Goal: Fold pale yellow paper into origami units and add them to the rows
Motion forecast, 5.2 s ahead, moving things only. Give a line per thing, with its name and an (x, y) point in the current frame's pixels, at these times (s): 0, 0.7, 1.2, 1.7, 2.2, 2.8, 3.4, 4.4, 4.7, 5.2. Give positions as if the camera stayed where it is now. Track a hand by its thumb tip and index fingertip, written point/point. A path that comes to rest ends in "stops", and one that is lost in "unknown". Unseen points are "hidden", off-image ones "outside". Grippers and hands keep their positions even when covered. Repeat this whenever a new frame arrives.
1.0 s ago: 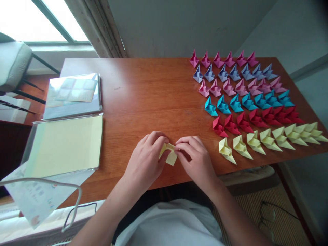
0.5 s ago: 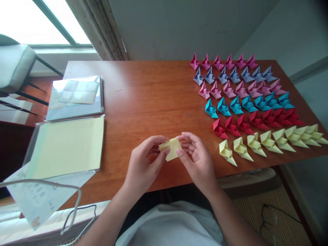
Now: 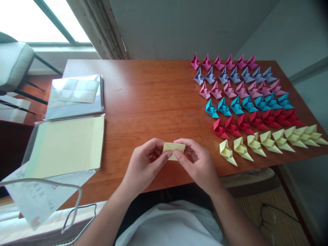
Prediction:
pale yellow folded origami paper: (174, 150) (168, 150) (167, 152) (167, 150) stops
left hand: (172, 155)/(168, 154) (159, 150)/(167, 150) (160, 161)/(165, 158) (161, 160)/(165, 158) (161, 153)/(162, 152) (160, 153)/(160, 156) (155, 159)/(159, 159) (163, 158)/(165, 155) stops
right hand: (175, 153)/(174, 145) (178, 152)/(169, 153) (176, 156)/(168, 155) (175, 155)/(170, 158) (172, 148)/(172, 151) (172, 150)/(171, 151) (175, 153)/(171, 156) stops

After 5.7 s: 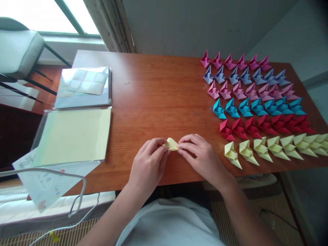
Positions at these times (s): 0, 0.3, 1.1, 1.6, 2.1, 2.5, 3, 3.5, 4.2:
pale yellow folded origami paper: (172, 145) (172, 144) (172, 145) (172, 144) (170, 145) (168, 146) (168, 141) (174, 138) (173, 139)
left hand: (168, 150)/(170, 152) (168, 148)/(169, 150) (166, 146)/(170, 139) (167, 145)/(170, 137) (165, 145)/(171, 140) (163, 146)/(169, 143) (166, 143)/(168, 141) (179, 145)/(173, 142) (175, 142)/(174, 148)
right hand: (180, 149)/(176, 150) (181, 148)/(178, 151) (176, 143)/(180, 149) (173, 143)/(177, 144) (175, 143)/(176, 146) (173, 144)/(172, 149) (180, 142)/(178, 135) (179, 144)/(178, 145) (189, 138)/(181, 144)

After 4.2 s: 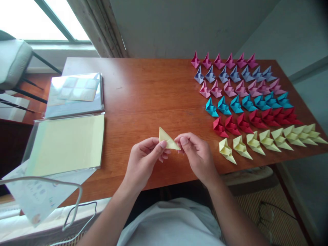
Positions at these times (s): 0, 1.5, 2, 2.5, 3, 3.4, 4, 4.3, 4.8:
pale yellow folded origami paper: (167, 140) (172, 144) (175, 148) (177, 150) (173, 146) (171, 143) (169, 141) (170, 142) (178, 137)
left hand: (169, 143)/(169, 149) (175, 147)/(173, 154) (179, 152)/(176, 159) (179, 153)/(175, 162) (175, 146)/(173, 157) (173, 145)/(171, 155) (171, 143)/(171, 149) (170, 143)/(172, 146) (167, 146)/(167, 140)
right hand: (182, 139)/(175, 144) (175, 140)/(172, 143) (174, 140)/(174, 145) (175, 137)/(177, 146) (174, 143)/(176, 151) (173, 145)/(175, 151) (173, 146)/(174, 150) (176, 145)/(175, 151) (182, 140)/(181, 141)

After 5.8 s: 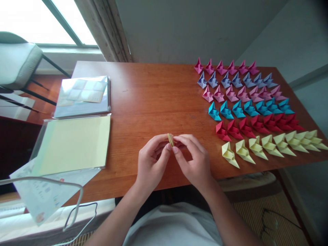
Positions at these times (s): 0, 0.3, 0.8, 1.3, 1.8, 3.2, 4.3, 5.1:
pale yellow folded origami paper: (171, 141) (169, 142) (167, 145) (169, 146) (173, 147) (178, 147) (179, 149) (178, 150)
left hand: (173, 146)/(175, 139) (170, 146)/(172, 139) (172, 145)/(170, 142) (172, 147)/(173, 142) (172, 148)/(174, 139) (185, 156)/(182, 156) (178, 148)/(178, 149) (178, 148)/(177, 150)
right hand: (176, 148)/(173, 140) (176, 150)/(173, 140) (174, 155)/(171, 146) (177, 154)/(171, 145) (185, 151)/(173, 146) (180, 147)/(179, 146) (182, 152)/(181, 157) (181, 147)/(178, 149)

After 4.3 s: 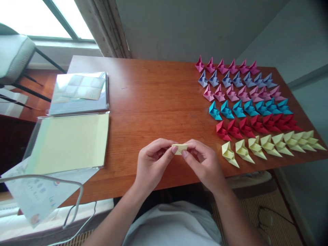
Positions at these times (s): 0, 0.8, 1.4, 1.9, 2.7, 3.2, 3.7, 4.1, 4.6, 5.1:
left hand: (179, 148)/(179, 149) (179, 148)/(178, 150) (177, 146)/(174, 147) (183, 152)/(183, 157) (184, 154)/(177, 156) (184, 155)/(178, 157) (183, 154)/(177, 158) (185, 155)/(179, 157) (180, 146)/(180, 151) (167, 151)/(170, 148)
right hand: (183, 152)/(181, 156) (182, 146)/(179, 149) (180, 146)/(178, 148) (185, 149)/(182, 153) (182, 145)/(181, 147) (182, 144)/(182, 149) (180, 146)/(179, 149) (180, 143)/(178, 148) (181, 144)/(176, 144) (176, 143)/(177, 145)

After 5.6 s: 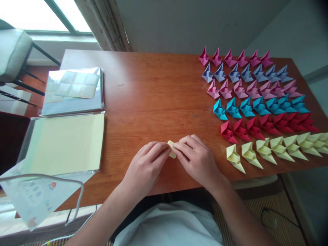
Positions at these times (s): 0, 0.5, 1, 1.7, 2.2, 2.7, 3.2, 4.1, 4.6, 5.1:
pale yellow folded origami paper: (172, 150) (172, 149) (171, 149) (171, 150) (171, 150) (172, 153) (171, 152) (182, 157) (182, 158) (177, 149)
left hand: (167, 157)/(174, 151) (164, 156)/(172, 151) (166, 156)/(170, 153) (166, 151)/(170, 149) (166, 147)/(171, 140) (166, 148)/(172, 147) (167, 153)/(173, 148) (184, 162)/(182, 166) (182, 159)/(180, 162) (177, 153)/(175, 148)
right hand: (175, 151)/(170, 147) (173, 159)/(172, 155) (173, 157)/(171, 154) (174, 149)/(174, 151) (175, 147)/(177, 152) (174, 148)/(176, 148) (174, 154)/(174, 153) (179, 154)/(180, 157) (182, 150)/(180, 154) (176, 153)/(179, 160)

